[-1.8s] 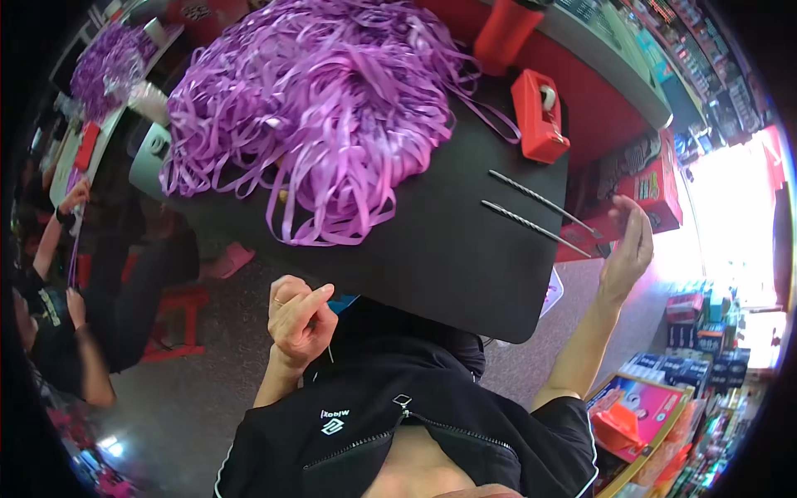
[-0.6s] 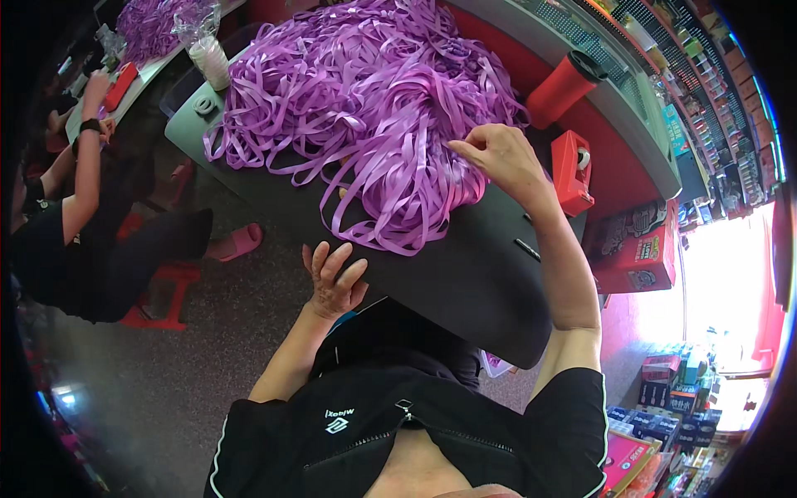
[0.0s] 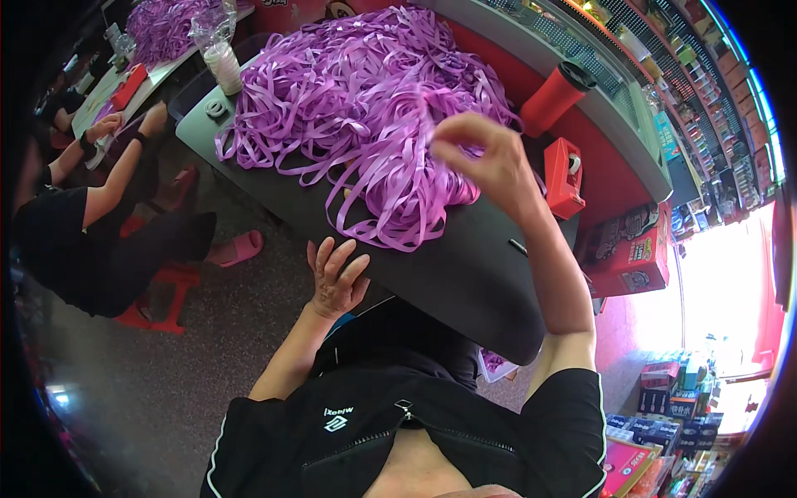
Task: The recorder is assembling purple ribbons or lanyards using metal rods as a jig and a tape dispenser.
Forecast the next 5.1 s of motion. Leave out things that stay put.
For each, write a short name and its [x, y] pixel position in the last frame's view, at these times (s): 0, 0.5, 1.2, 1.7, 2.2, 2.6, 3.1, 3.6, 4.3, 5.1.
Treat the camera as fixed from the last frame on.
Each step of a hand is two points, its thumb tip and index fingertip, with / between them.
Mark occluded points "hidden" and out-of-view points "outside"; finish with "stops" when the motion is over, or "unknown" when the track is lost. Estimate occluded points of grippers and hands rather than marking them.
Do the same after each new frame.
purple ribbon loop: [426, 134] [401, 231] [426, 324] [557, 379] [593, 309] [574, 275] [571, 274] [556, 280] [542, 284] [546, 287]
bundle of purple ribbons: [405, 156] [405, 156] [444, 171] [445, 172] [435, 160] stops
left hand: [365, 270]/[367, 260] [368, 208]/[376, 194] [431, 108]/[448, 97] [442, 124]/[462, 89] [589, 263]/[601, 246] [583, 260]/[583, 255] [581, 267]/[582, 261] [575, 270]/[573, 262] stops
right hand: [441, 153]/[440, 140] [434, 314]/[431, 304] [479, 428]/[466, 422] [594, 377]/[594, 364] [612, 292]/[611, 284] [576, 285]/[578, 281] [569, 278]/[570, 275] [576, 284]/[574, 274] [522, 295]/[522, 290] [523, 314]/[516, 304]

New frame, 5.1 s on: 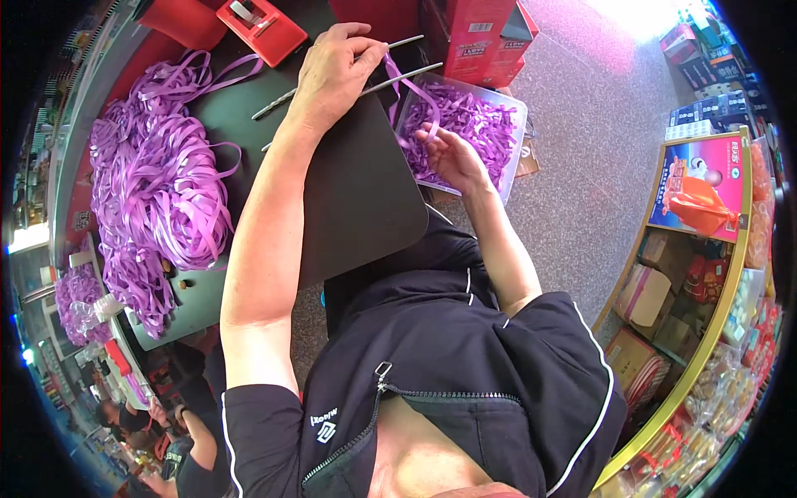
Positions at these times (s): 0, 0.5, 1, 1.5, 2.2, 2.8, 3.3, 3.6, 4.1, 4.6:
purple ribbon loop: [412, 90] [416, 95] [403, 98] [404, 95] [406, 102] [411, 118] [450, 156] [446, 152] [441, 176] [436, 41]
left hand: [382, 49]/[376, 45] [383, 47]/[375, 44] [382, 46]/[374, 44] [380, 49]/[373, 45] [378, 48]/[373, 44] [376, 43]/[368, 41] [385, 40]/[379, 39] [386, 40]/[381, 39] [396, 43]/[388, 41] [400, 44]/[393, 40]
right hand: [443, 128]/[427, 126] [439, 130]/[439, 128] [429, 128]/[425, 129] [427, 121]/[421, 120] [427, 146]/[431, 143] [443, 182]/[437, 183] [504, 281]/[502, 270] [494, 270]/[495, 242] [487, 308]/[477, 300] unknown

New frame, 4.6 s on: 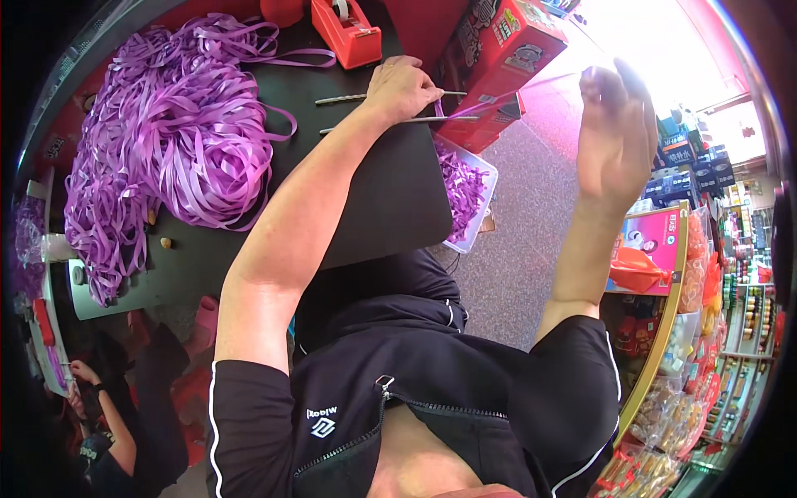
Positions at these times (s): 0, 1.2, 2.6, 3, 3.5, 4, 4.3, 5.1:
purple ribbon loop: [492, 100] [499, 171] [477, 187] [462, 199] [481, 187] [436, 57] [424, 74] [435, 148]
left hand: [439, 93]/[431, 89] [422, 97]/[424, 92] [437, 107]/[426, 93] [438, 105]/[425, 90] [438, 106]/[423, 91] [429, 99]/[424, 89] [422, 100]/[421, 94] [422, 97]/[425, 90]
right hand: [644, 110]/[611, 55] [632, 241]/[593, 204] [565, 294]/[535, 269] [514, 317]/[494, 293] [572, 297]/[545, 275] outside [445, 7]/[419, 6] [475, 196]/[453, 185]

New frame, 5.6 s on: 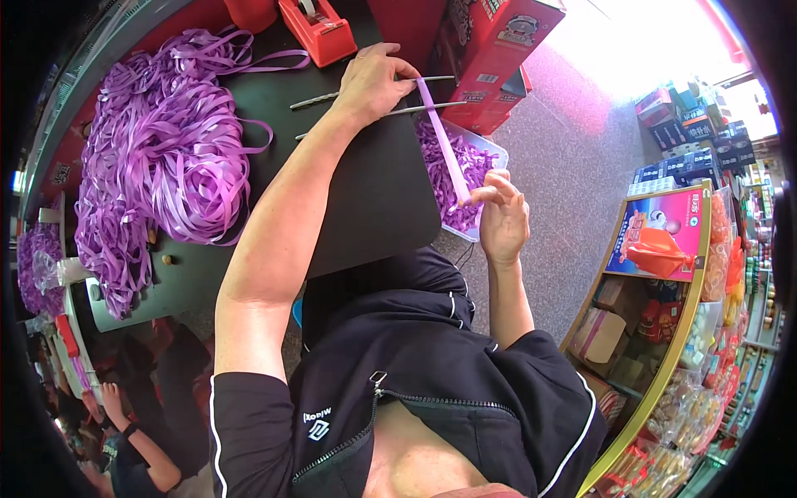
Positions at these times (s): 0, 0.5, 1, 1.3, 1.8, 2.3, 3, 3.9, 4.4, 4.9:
purple ribbon loop: [443, 139] [432, 97] [442, 138] [439, 142] [442, 140] [431, 69] [426, 95] stops
right hand: [525, 194]/[485, 174] [541, 74]/[473, 44] [527, 188]/[479, 167] [507, 201]/[470, 185] [514, 203]/[477, 180] [507, 11]/outside [448, 42]/[422, 39] [456, 115]/[439, 109] [465, 110]/[448, 106] [460, 103]/[454, 104]

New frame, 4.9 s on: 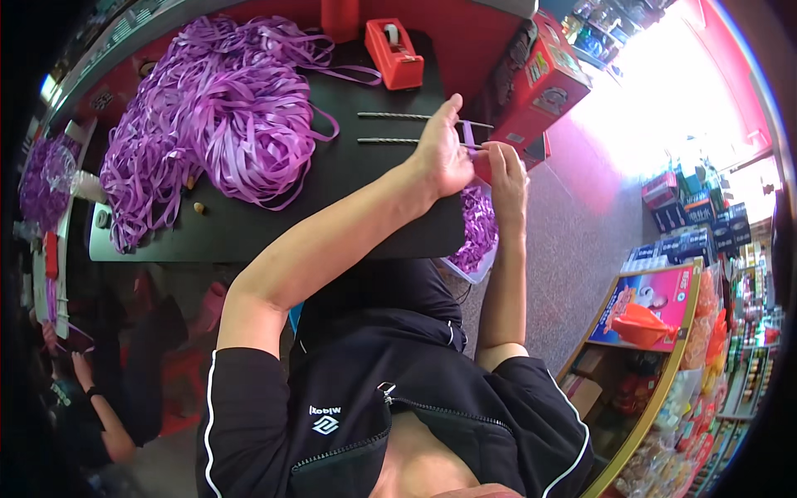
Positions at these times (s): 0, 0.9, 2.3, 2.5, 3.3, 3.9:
piece of clear tape: hidden hidden [413, 59] [412, 59] [460, 92] [472, 122]
left hand: [456, 94]/[463, 115] [447, 98]/[469, 109] [450, 105]/[477, 103] [448, 104]/[476, 104] [450, 108]/[470, 116] [471, 122]/[471, 123]
right hand: [494, 147]/[488, 148] [400, 34]/[411, 47] [420, 64]/[423, 77] [418, 64]/[421, 76] [475, 86]/[462, 97] [480, 121]/[471, 133]

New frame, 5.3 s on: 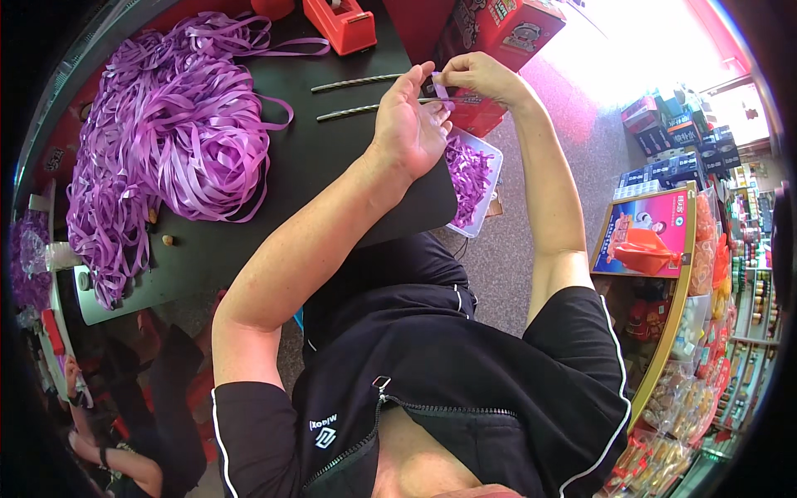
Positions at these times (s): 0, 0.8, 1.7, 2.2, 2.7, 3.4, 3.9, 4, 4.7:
right hand: [438, 80]/[445, 87] [448, 78]/[451, 81] [450, 89]/[438, 92] [448, 96]/[433, 92] [446, 97]/[428, 93] [479, 81]/[460, 94] [461, 86]/[454, 90] [458, 87]/[452, 91] [434, 94]/[421, 94]

